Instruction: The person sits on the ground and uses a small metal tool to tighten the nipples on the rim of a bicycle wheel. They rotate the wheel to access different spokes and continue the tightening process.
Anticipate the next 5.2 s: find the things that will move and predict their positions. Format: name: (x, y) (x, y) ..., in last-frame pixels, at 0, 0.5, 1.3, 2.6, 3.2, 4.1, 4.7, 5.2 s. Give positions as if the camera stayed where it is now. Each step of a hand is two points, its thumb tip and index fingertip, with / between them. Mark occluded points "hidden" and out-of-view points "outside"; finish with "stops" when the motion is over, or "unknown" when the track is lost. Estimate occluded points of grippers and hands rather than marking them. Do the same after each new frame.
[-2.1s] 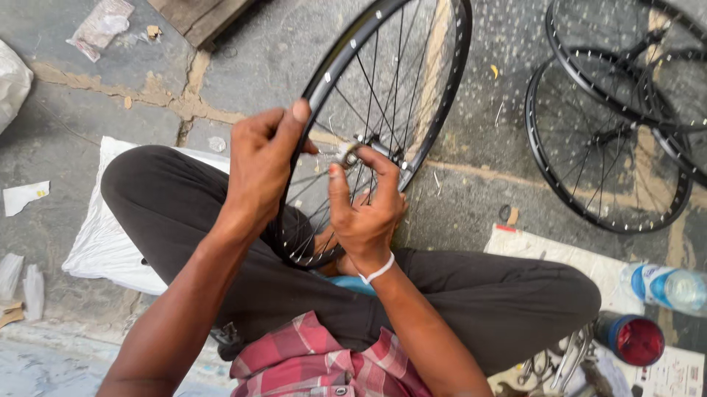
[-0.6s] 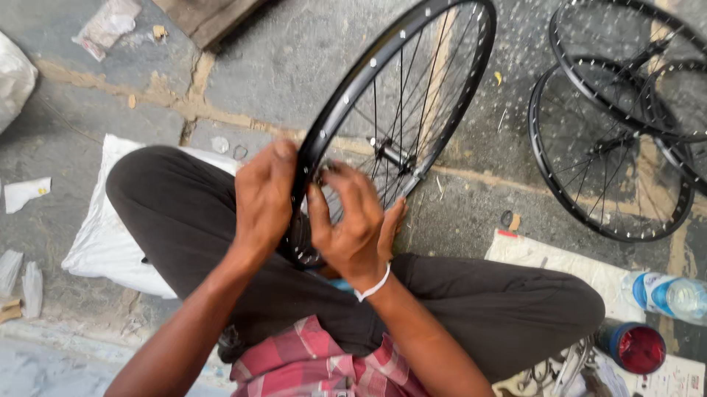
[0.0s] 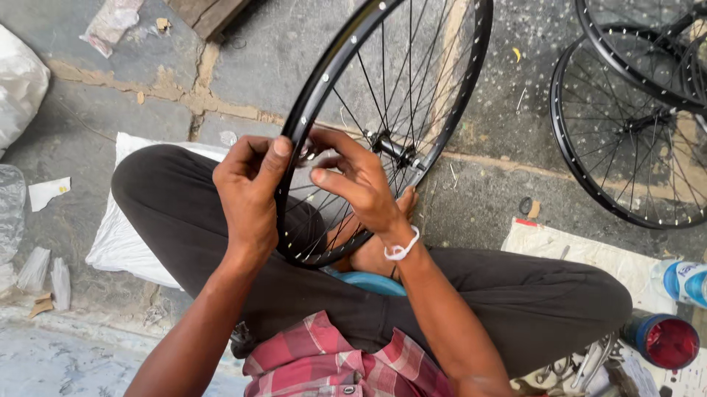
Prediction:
black spoked bicycle wheel: (391, 146) (393, 144) (389, 141) (376, 137) (380, 140) (387, 135) (388, 141) (393, 145)
small round metal spoke wrench: (308, 151) (310, 149) (310, 145) (310, 154) (321, 152) (322, 152) (311, 159) (315, 165)
left hand: (284, 136)/(286, 148) (291, 138)/(298, 140) (286, 130)/(295, 141) (289, 143)/(300, 153) (300, 140)/(316, 156) (305, 138)/(316, 144) (288, 148)/(293, 164) (295, 157)/(300, 164)
right hand: (317, 176)/(309, 139) (306, 167)/(318, 137) (303, 144)/(322, 137) (310, 173)/(319, 135) (323, 167)/(331, 144) (308, 158)/(324, 136) (315, 188)/(307, 148) (296, 186)/(293, 154)

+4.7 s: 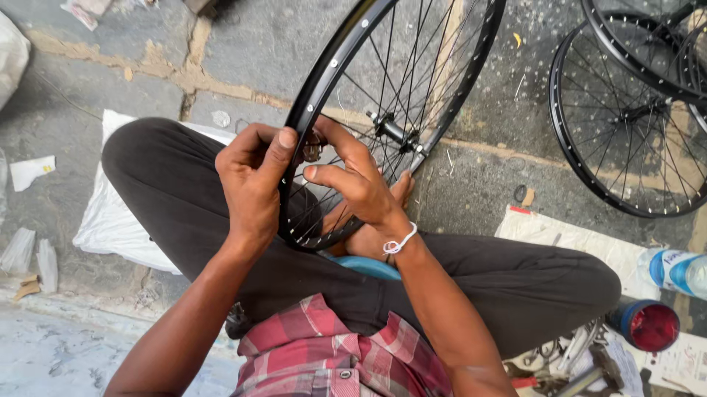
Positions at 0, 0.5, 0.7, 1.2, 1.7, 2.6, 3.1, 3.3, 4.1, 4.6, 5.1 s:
black spoked bicycle wheel: (393, 130) (398, 134) (398, 133) (398, 140) (384, 126) (394, 125) (398, 124) (401, 118) (398, 126) stops
small round metal spoke wrench: (312, 147) (316, 153) (317, 156) (332, 155) (350, 141) (317, 158) (321, 157) (324, 150) (327, 155) (310, 127) (311, 133)
left hand: (289, 135)/(293, 152) (296, 144)/(300, 152) (296, 139)/(304, 143) (305, 144)/(305, 140) (298, 123)/(301, 160) (298, 140)/(306, 144) (295, 150)/(309, 159) (297, 137)/(301, 148) (268, 125)/(284, 161) (286, 114)/(290, 122) (283, 108)/(285, 121)
right hand: (315, 177)/(307, 134) (296, 174)/(294, 141) (315, 155)/(326, 138) (319, 158)/(334, 149) (348, 151)/(357, 131) (322, 175)/(329, 159) (324, 184)/(339, 136) (324, 152)/(331, 138) (326, 167)/(332, 144) (319, 153)/(313, 107) (312, 149)/(305, 123)

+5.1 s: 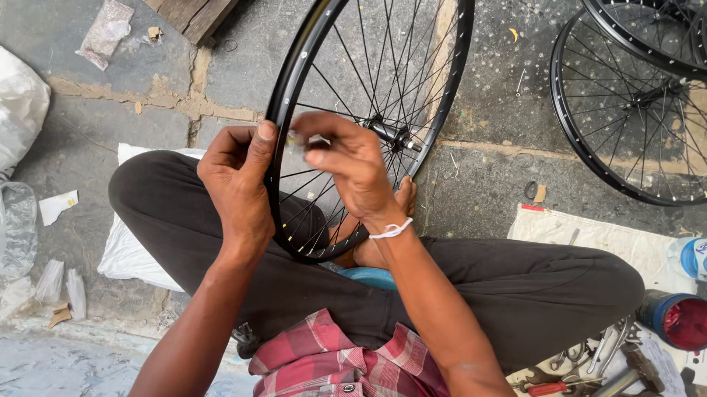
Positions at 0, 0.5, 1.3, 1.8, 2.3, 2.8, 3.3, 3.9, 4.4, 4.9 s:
black spoked bicycle wheel: (382, 130) (380, 130) (363, 128) (375, 133) (381, 128) (385, 136) (381, 123) (385, 123) (388, 132) (367, 134)
small round metal spoke wrench: (295, 141) (302, 135) (344, 127) (302, 155) (301, 152) (318, 160) (313, 148) (308, 155) (321, 166) (341, 157)
left hand: (266, 120)/(271, 132) (284, 132)/(297, 135) (285, 92)/(267, 139) (275, 142)/(286, 154) (280, 144)/(293, 143) (292, 137)/(301, 150) (278, 141)/(279, 174) (285, 148)/(300, 147) (294, 147)/(298, 147) (284, 138)/(286, 164)
right hand: (297, 157)/(288, 133) (298, 157)/(313, 136) (333, 140)/(355, 121) (318, 162)/(313, 148) (305, 166)/(311, 150) (308, 152)/(316, 139) (309, 166)/(312, 142) (296, 168)/(309, 157) (312, 159)/(323, 147) (336, 161)/(347, 140)

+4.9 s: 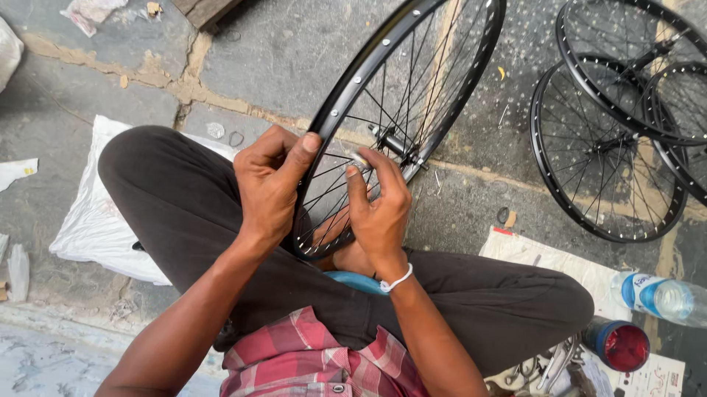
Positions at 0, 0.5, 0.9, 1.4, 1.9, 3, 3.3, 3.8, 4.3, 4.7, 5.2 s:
black spoked bicycle wheel: (393, 142) (403, 140) (407, 141) (405, 140) (403, 153) (414, 145) (415, 143) (406, 141) (418, 140) (433, 140) (429, 151)
small round metal spoke wrench: (359, 161) (332, 162) (334, 160) (334, 155) (335, 171) (329, 144) (335, 137) (318, 143) hidden hidden hidden
left hand: (313, 136)/(307, 161) (307, 149)/(312, 156) (316, 134)/(319, 149) (319, 148)/(334, 156) (319, 132)/(317, 144) (311, 141)/(320, 123) (307, 136)/(313, 136) (297, 126)/(300, 136) (423, 154)/(420, 157) (419, 158)/(417, 163) (429, 154)/(426, 161)
right hand: (354, 164)/(366, 145) (328, 167)/(339, 155) (332, 158)/(351, 138) (321, 171)/(337, 163) (327, 170)/(339, 155) (322, 157)/(330, 138) (332, 154)/(351, 133) (332, 161)/(319, 137) (263, 166)/(270, 170) (277, 164)/(288, 157) (291, 176)/(316, 158)

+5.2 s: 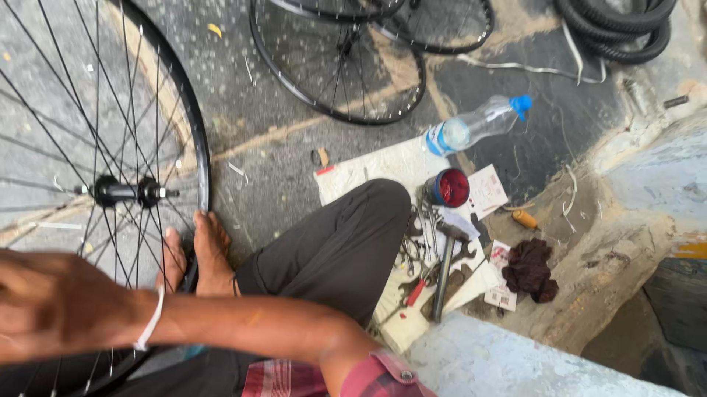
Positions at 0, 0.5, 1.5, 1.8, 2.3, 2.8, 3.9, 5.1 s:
black spoked bicycle wheel: (125, 192) (117, 185) (114, 188) (119, 198) (102, 202) (99, 210) (97, 209) (122, 199)
left hand: (122, 197)/(137, 201) (131, 193)/(145, 196) outside/(34, 276) outside outside outside outside outside

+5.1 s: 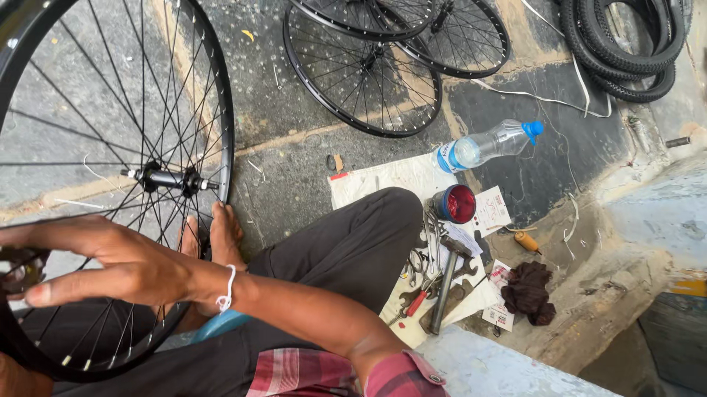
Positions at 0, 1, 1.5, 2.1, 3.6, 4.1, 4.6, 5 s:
black spoked bicycle wheel: (166, 179) (138, 190) (130, 190) (131, 191) (122, 197) (134, 202) (132, 195) (140, 197)
small round metal spoke wrench: (18, 271) (68, 254) (37, 282) (20, 281) (38, 282) (56, 278) (5, 271) outside
left hand: (21, 252)/(43, 259) outside/(6, 315) outside outside outside/(33, 285) outside/(1, 279) outside outside
right hand: (40, 304)/(5, 250) (56, 266)/(59, 237) (33, 298)/(32, 270) (49, 315)/(13, 260) (41, 311)/(39, 278) (65, 296)/(63, 274) (51, 300)/outside (21, 254)/(1, 255)

